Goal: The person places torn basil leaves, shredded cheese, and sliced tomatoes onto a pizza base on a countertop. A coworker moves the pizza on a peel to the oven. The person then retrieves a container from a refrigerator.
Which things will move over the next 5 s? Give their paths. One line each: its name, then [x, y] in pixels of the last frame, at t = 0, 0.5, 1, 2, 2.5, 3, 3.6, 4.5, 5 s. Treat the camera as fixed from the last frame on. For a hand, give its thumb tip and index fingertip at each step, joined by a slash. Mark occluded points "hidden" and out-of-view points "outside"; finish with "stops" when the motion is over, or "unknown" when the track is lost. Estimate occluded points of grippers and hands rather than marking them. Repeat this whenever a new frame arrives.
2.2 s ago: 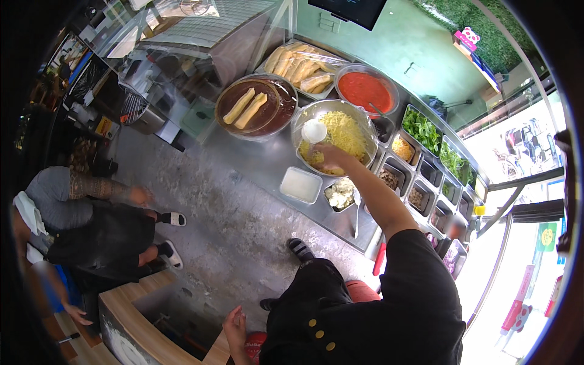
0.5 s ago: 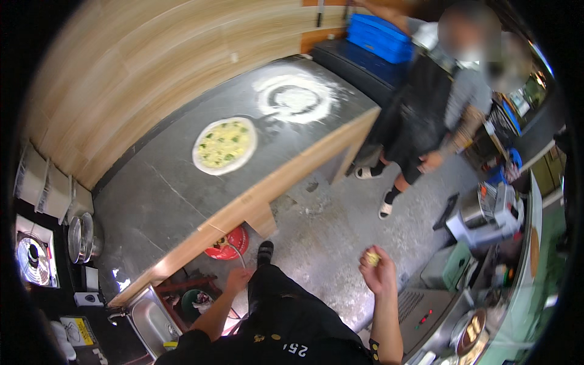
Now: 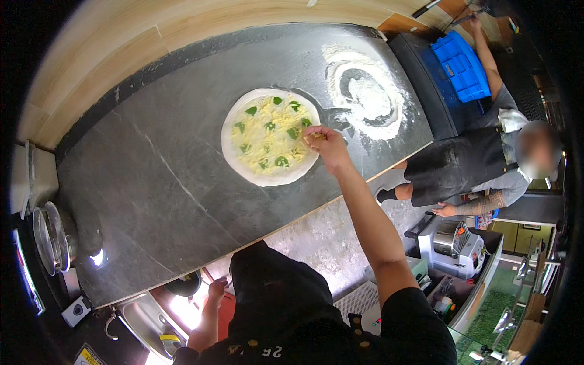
handful of shredded cheese: [313, 138] [296, 153] [258, 146] [272, 121] hidden hidden hidden hidden hidden
left hand: [223, 279]/[226, 278] [223, 270]/[224, 268] [223, 273]/[224, 271] [220, 263]/[222, 263] [227, 254]/[225, 251] [281, 280]/[282, 273] [309, 320]/[306, 311] [275, 300]/[272, 292] [251, 268]/[247, 263]
right hand: [306, 137]/[305, 133] [289, 158]/[285, 153] [251, 147]/[247, 140] [275, 122]/[264, 115] [299, 188]/[295, 172] [289, 316]/[294, 310] outside outside [387, 341]/[391, 343]

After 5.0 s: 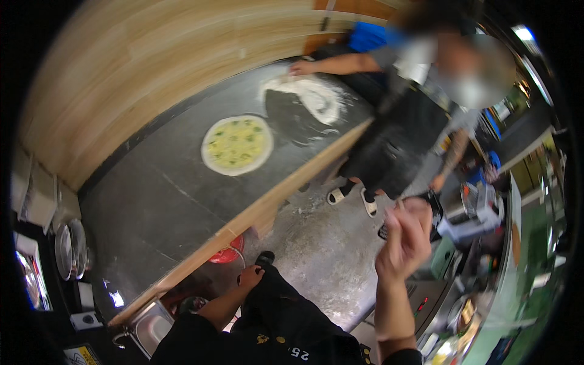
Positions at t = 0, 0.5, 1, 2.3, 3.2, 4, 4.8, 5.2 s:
small metal container of tomato slices: hidden hidden hidden hidden outside outside [425, 337] [383, 314]
left hand: [264, 272]/[260, 269] [259, 275]/[255, 273] [260, 271]/[256, 268] [263, 283]/[265, 282] outside [407, 362]/[410, 358] [405, 329]/[411, 319] [354, 317]/[360, 307]
right hand: [383, 218]/[387, 214] [261, 86]/[257, 82] [233, 94]/[231, 88] [294, 258]/[292, 240] outside outside [423, 334]/[413, 321] [390, 298]/[369, 289]

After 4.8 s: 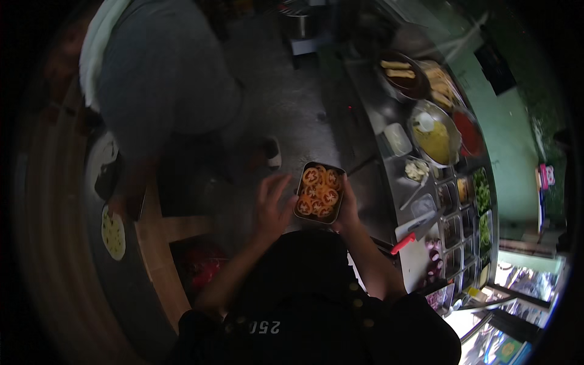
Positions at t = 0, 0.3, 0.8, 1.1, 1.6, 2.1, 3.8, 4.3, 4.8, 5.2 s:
small metal container of tomato slices: [319, 193] [225, 220] [217, 251] [226, 260] [212, 262] [183, 261] [196, 270] [196, 266] stops
left hand: [301, 198]/[299, 182] [213, 242]/[208, 231] [213, 271]/[210, 263] [223, 280]/[220, 273] [214, 282]/[208, 274] [182, 280]/[177, 273] [186, 287]/[184, 285] [184, 284]/[182, 282] stops
right hand: [350, 177]/[322, 175] [233, 193]/[217, 203] [209, 223]/[205, 238] [217, 233]/[213, 249] [203, 237]/[201, 252] [174, 238]/[175, 251] [183, 248]/[186, 262] [183, 244]/[186, 258] stops

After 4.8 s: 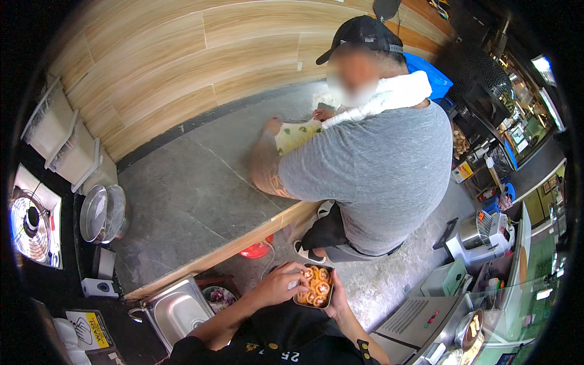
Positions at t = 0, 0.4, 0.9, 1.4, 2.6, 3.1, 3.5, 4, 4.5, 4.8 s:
left hand: [305, 289]/[304, 285] [309, 289]/[306, 285] [309, 289]/[308, 283] [314, 293]/[312, 288] [301, 292]/[298, 286] [301, 293]/[298, 287] [305, 299]/[304, 294] [312, 300]/[310, 294] [313, 298]/[310, 293] unknown
right hand: [335, 268]/[312, 270] [338, 270]/[316, 271] [340, 270]/[317, 271] [343, 273]/[320, 274] [330, 270]/[309, 272] [330, 272]/[308, 273] [334, 276]/[310, 278] [339, 280]/[316, 281] stops

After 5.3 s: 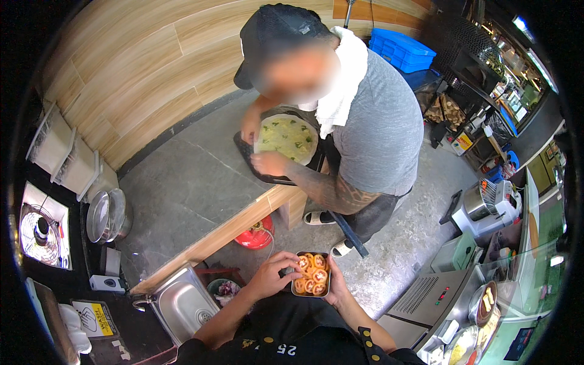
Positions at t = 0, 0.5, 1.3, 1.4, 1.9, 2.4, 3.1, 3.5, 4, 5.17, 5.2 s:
small metal container of tomato slices: [311, 275] [312, 274] [314, 272] [314, 273] [315, 271] [315, 271] [313, 271] [313, 272] [314, 247] [285, 196] [284, 197]
tomato slice: hidden hidden hidden hidden hidden [305, 259] [277, 248] [266, 232] [288, 158] [294, 159] [294, 159]
left hand: [300, 276]/[297, 270] [301, 275]/[298, 269] [302, 272]/[298, 266] [302, 271]/[299, 265] [301, 270]/[298, 265] [300, 269]/[297, 264] [271, 248]/[268, 245] [259, 231]/[256, 228] [287, 154]/[284, 154] [277, 182]/[280, 174] [276, 182]/[279, 175]

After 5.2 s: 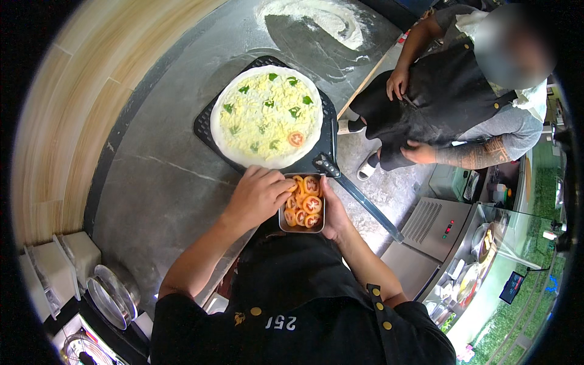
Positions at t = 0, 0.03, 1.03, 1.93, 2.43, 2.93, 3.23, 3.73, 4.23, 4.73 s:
tomato slice: hidden hidden hidden hidden hidden [303, 188] [290, 172] [270, 151] stops
tomato slice: hidden hidden hidden hidden hidden hidden hidden hidden [291, 189] [240, 146]
left hand: [290, 195]/[291, 182] [289, 196]/[289, 183] [282, 192]/[282, 182] [297, 210]/[293, 203] [293, 210]/[289, 202] [298, 195]/[305, 187] [280, 172]/[278, 165] [269, 151]/[265, 146] [287, 189]/[296, 182] [236, 146]/[233, 141]
right hand: [326, 175]/[299, 181] [324, 176]/[298, 183] [325, 173]/[291, 179] [302, 204]/[297, 187] [303, 205]/[297, 186] [317, 193]/[299, 191] [322, 195]/[303, 193] [327, 194]/[307, 193] [320, 184]/[299, 187] [316, 178]/[292, 183]

